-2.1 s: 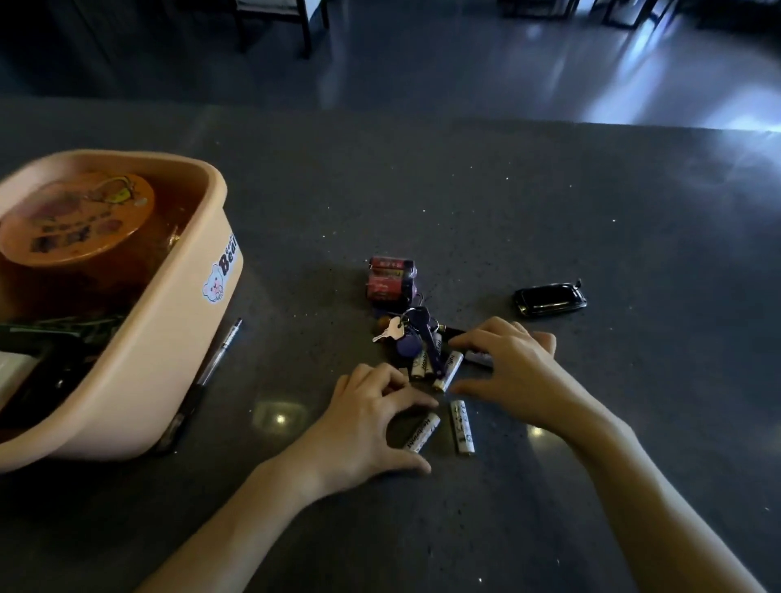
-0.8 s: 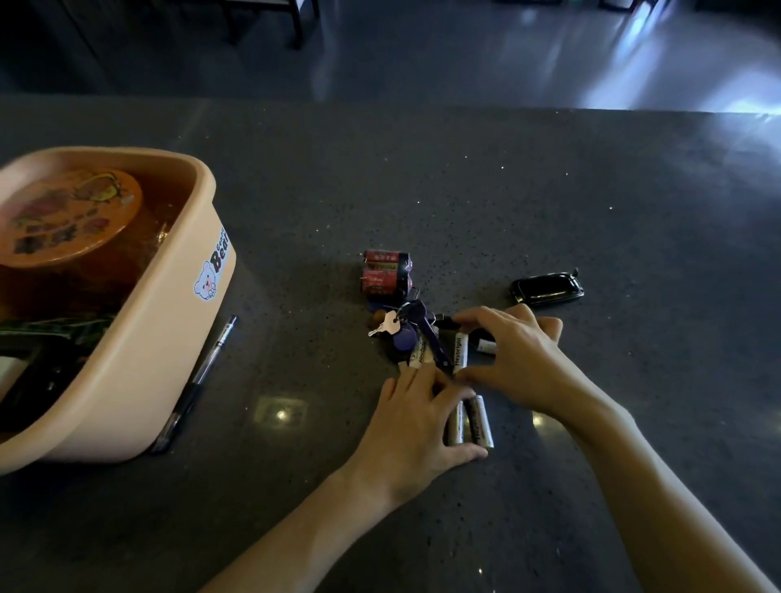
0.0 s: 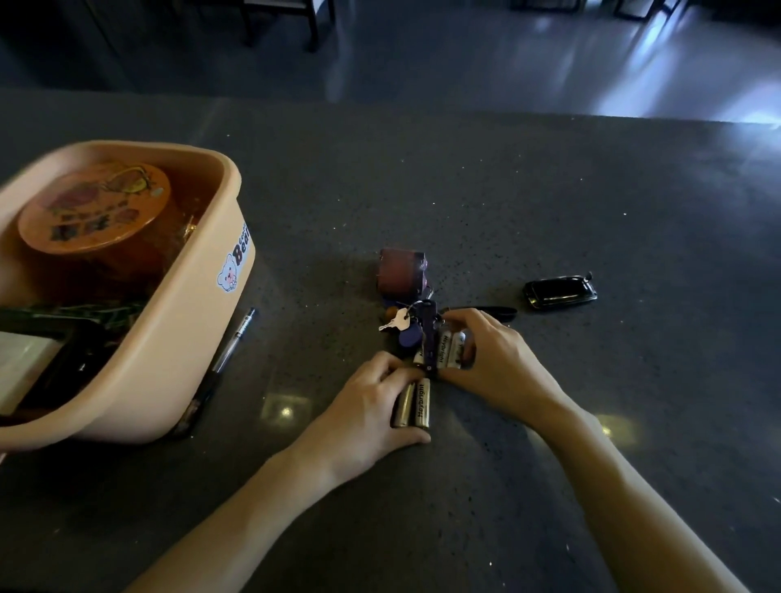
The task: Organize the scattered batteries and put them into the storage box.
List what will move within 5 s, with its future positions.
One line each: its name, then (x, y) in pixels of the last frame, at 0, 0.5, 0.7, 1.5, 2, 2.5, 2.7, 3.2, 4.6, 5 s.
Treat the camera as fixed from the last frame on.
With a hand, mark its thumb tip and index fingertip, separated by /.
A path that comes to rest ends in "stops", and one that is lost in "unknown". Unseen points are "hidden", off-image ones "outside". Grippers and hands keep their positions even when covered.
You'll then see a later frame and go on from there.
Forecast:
pair of white AA batteries: (412, 403) (332, 329) (177, 300) (113, 280) hidden hidden hidden hidden hidden hidden
pair of white AA batteries: (450, 350) (380, 321) (237, 291) (120, 279) hidden hidden hidden hidden hidden hidden
white AA battery: (421, 355) (421, 355) (421, 355) (421, 355) (421, 355) (421, 355) (421, 355) (421, 355) (420, 352) (463, 331)
white AA battery: (495, 353) (495, 353) (495, 353) (495, 353) (495, 353) (495, 353) (495, 353) hidden (486, 373) (498, 334)
bunch of keys with blue fobs: (415, 326) (415, 326) (415, 326) (415, 326) (415, 326) (415, 326) (415, 326) (410, 326) (420, 342) (408, 344)
left hand: (435, 433)/(432, 365) (352, 371)/(348, 293) (197, 345)/(201, 256) (115, 302)/(144, 252) (73, 298)/(134, 241) (381, 400)/(382, 342) (409, 397)/(405, 335) (400, 353)/(395, 340) (436, 368)/(437, 306) (480, 364)/(477, 289)
right hand: (430, 366)/(439, 314) (368, 359)/(355, 270) (231, 335)/(205, 233) (111, 295)/(119, 225) (263, 272)/(274, 214) (468, 361)/(465, 315) (491, 376)/(484, 320) (429, 328)/(438, 306) (473, 400)/(466, 341) (481, 365)/(481, 297)

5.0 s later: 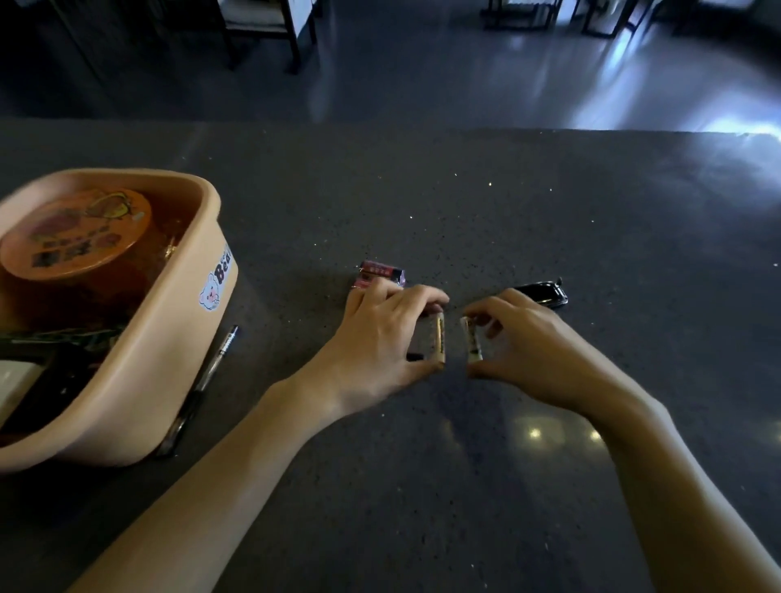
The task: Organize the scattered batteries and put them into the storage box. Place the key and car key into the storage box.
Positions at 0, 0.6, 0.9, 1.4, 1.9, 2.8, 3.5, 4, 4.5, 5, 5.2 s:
white AA battery: (439, 339) (96, 285) outside (113, 309) hidden hidden hidden hidden hidden hidden hidden
white AA battery: (471, 340) (133, 281) (5, 295) (98, 312) hidden hidden hidden hidden hidden hidden hidden
red wrapped pack of large batteries: (379, 278) (379, 278) (379, 278) (379, 278) (379, 278) (382, 276) (332, 222) outside (12, 293) (85, 297) (127, 323)
bunch of keys with blue fobs: (388, 351) (370, 352) stops
left hand: (455, 369)/(450, 298) (91, 329)/(64, 219) outside (75, 324)/(111, 258) (112, 334)/(165, 266) (410, 288)/(358, 245) (357, 256)/(318, 180) (16, 315)/outside (35, 337)/(44, 242) (98, 340)/(115, 255) (129, 358)/(156, 290)
right hand: (457, 371)/(456, 305) (137, 329)/(143, 246) (1, 331)/(47, 267) (101, 326)/(122, 278) (188, 289)/(212, 249) (470, 328)/(472, 296) (414, 298)/(412, 267) (101, 306)/(94, 233) (138, 245)/(170, 202) (111, 262)/(154, 203) (115, 257)/(146, 203)

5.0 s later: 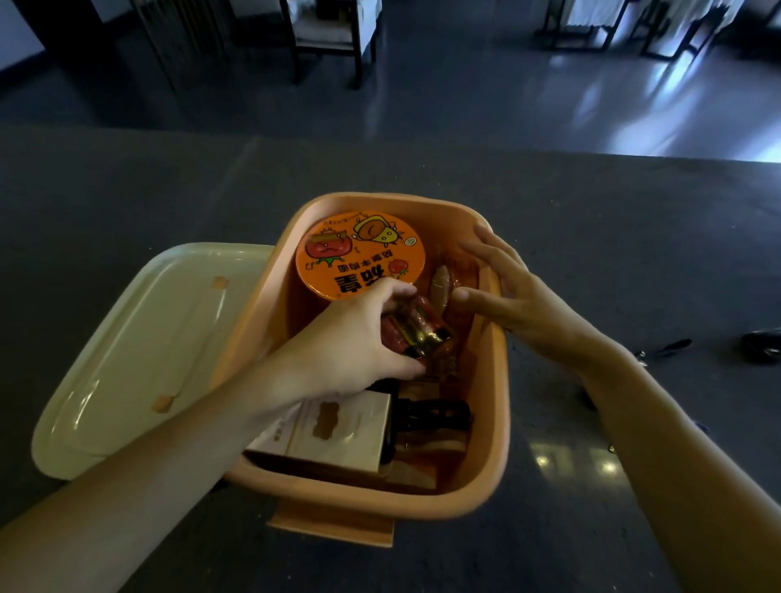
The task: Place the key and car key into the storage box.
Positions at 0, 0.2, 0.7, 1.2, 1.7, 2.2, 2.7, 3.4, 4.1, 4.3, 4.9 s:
red wrapped pack of large batteries: (415, 328) (429, 354) (435, 359) stops
bunch of keys with blue fobs: (644, 373) (644, 373) (644, 373) (644, 373) (644, 373) (644, 373) (633, 387) (637, 292) (346, 275) (336, 304) (321, 321)
black car key: (761, 346) (761, 346) (761, 346) (761, 346) (761, 346) (761, 346) (757, 349) (696, 287) (450, 295) (435, 308) (433, 329)
left hand: (425, 373)/(423, 285) (431, 389)/(441, 320) (372, 351)/(385, 264) (331, 327)/(314, 254) (662, 405)/(614, 242) (692, 423)/(649, 332) (661, 391)/(644, 363) (704, 270)/(681, 251) (356, 290)/(353, 272) (335, 336)/(343, 299) (339, 330)/(346, 300)
right hand: (456, 295)/(453, 233) (457, 291)/(454, 234) (459, 291)/(458, 233) (469, 295)/(469, 235) (629, 327)/(638, 274) outside (765, 365)/(752, 320) (702, 322)/(693, 276) (421, 332)/(428, 271) (404, 342)/(410, 287) (403, 352)/(412, 304)

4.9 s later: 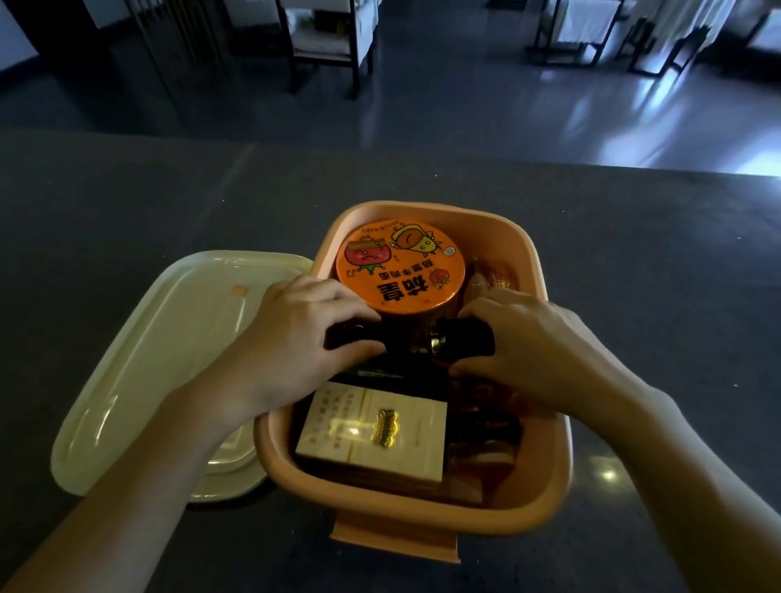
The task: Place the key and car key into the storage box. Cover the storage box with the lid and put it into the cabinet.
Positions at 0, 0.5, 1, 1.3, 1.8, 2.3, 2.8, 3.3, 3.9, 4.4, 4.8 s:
black car key: (465, 339) (396, 333) (384, 351) stops
black and clear pen: (501, 447) (501, 447) (501, 447) (501, 447) (501, 447) (501, 447) (588, 439) (682, 286) (495, 360) hidden hidden
left hand: (385, 340)/(385, 310) (376, 348)/(377, 292) (357, 346)/(371, 289) (351, 344)/(367, 292) (538, 489)/(525, 371) (626, 555)/(602, 381) (608, 513)/(575, 361) (553, 472)/(507, 321) (417, 382)/(364, 297) (337, 377)/(306, 284) (151, 391)/(150, 324)
right hand: (442, 362)/(447, 314) (374, 358)/(382, 305) (421, 320)/(413, 267) (529, 298)/(530, 257) (549, 388)/(548, 354) (494, 400)/(500, 357) (538, 371)/(535, 342) (671, 163)/(672, 126) (497, 286)/(487, 261) (392, 312)/(387, 276) (93, 393)/(110, 329)

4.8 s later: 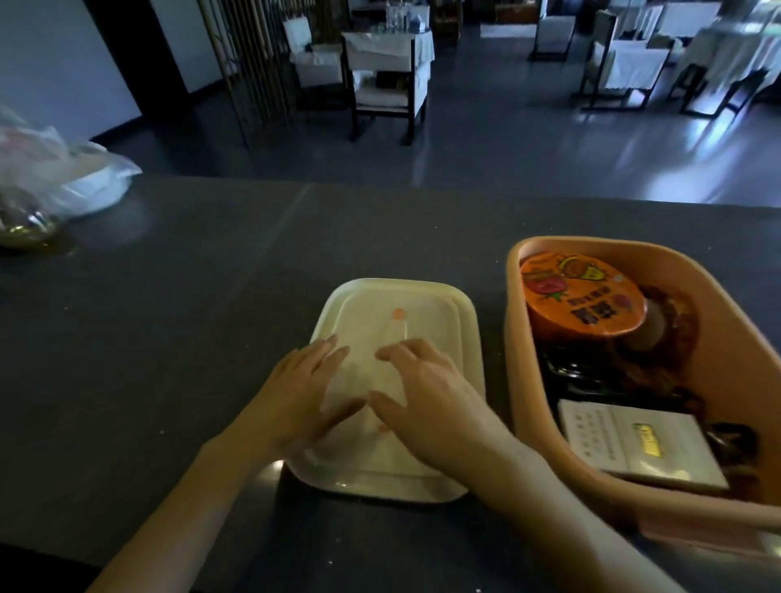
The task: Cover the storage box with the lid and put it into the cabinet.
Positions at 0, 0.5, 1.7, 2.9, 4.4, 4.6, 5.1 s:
cream lid with orange handle: (390, 381) (320, 370) (340, 148) (634, 347) (606, 344) (605, 345) (592, 333)
orange plastic storage box: (641, 385) (641, 385) (641, 385) (641, 385) (595, 383) (592, 385) (582, 375)
left hand: (363, 397)/(348, 338) (290, 414)/(291, 387) (152, 113)/(162, 102) (538, 222)/(499, 216) (507, 248)/(460, 254) (495, 268)/(436, 237) (483, 311)/(453, 309)
right hand: (364, 391)/(364, 338) (351, 388)/(365, 335) (433, 149)/(453, 103) (660, 314)/(734, 291) (698, 308)/outside (740, 338)/outside (711, 307)/(766, 347)

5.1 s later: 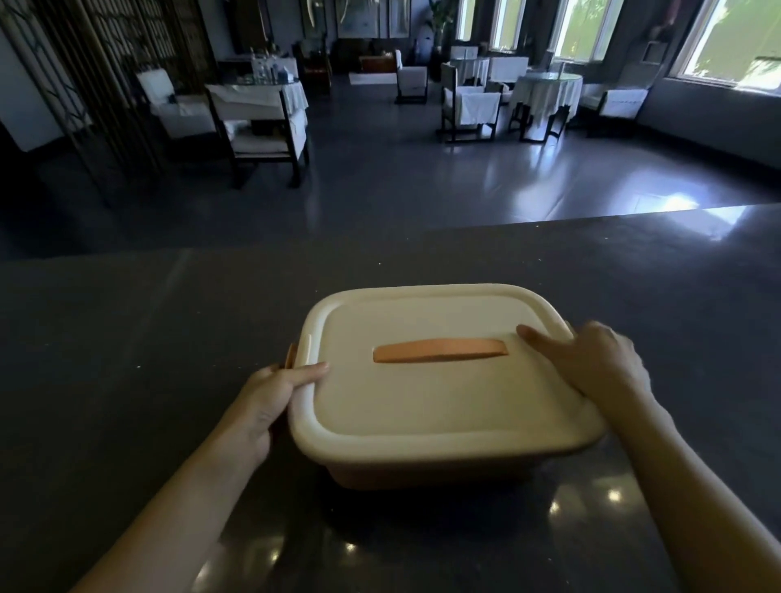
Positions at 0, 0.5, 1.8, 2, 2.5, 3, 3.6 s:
cream lid with orange handle: (442, 367) (439, 369) (445, 373) (445, 372) (450, 375) (556, 405) outside
orange plastic storage box: (439, 410) (440, 410) (445, 414) (444, 415) (448, 415) (553, 450) outside
left hand: (335, 372)/(315, 371) (326, 360)/(308, 350) (353, 349)/(303, 335) (352, 347)/(304, 333) (356, 339)/(322, 318) (450, 337)/(409, 289) outside
right hand: (522, 325)/(571, 347) (527, 325)/(559, 353) (510, 321)/(556, 315) (512, 319)/(554, 317) (536, 329)/(577, 329) (691, 376)/(745, 353) outside

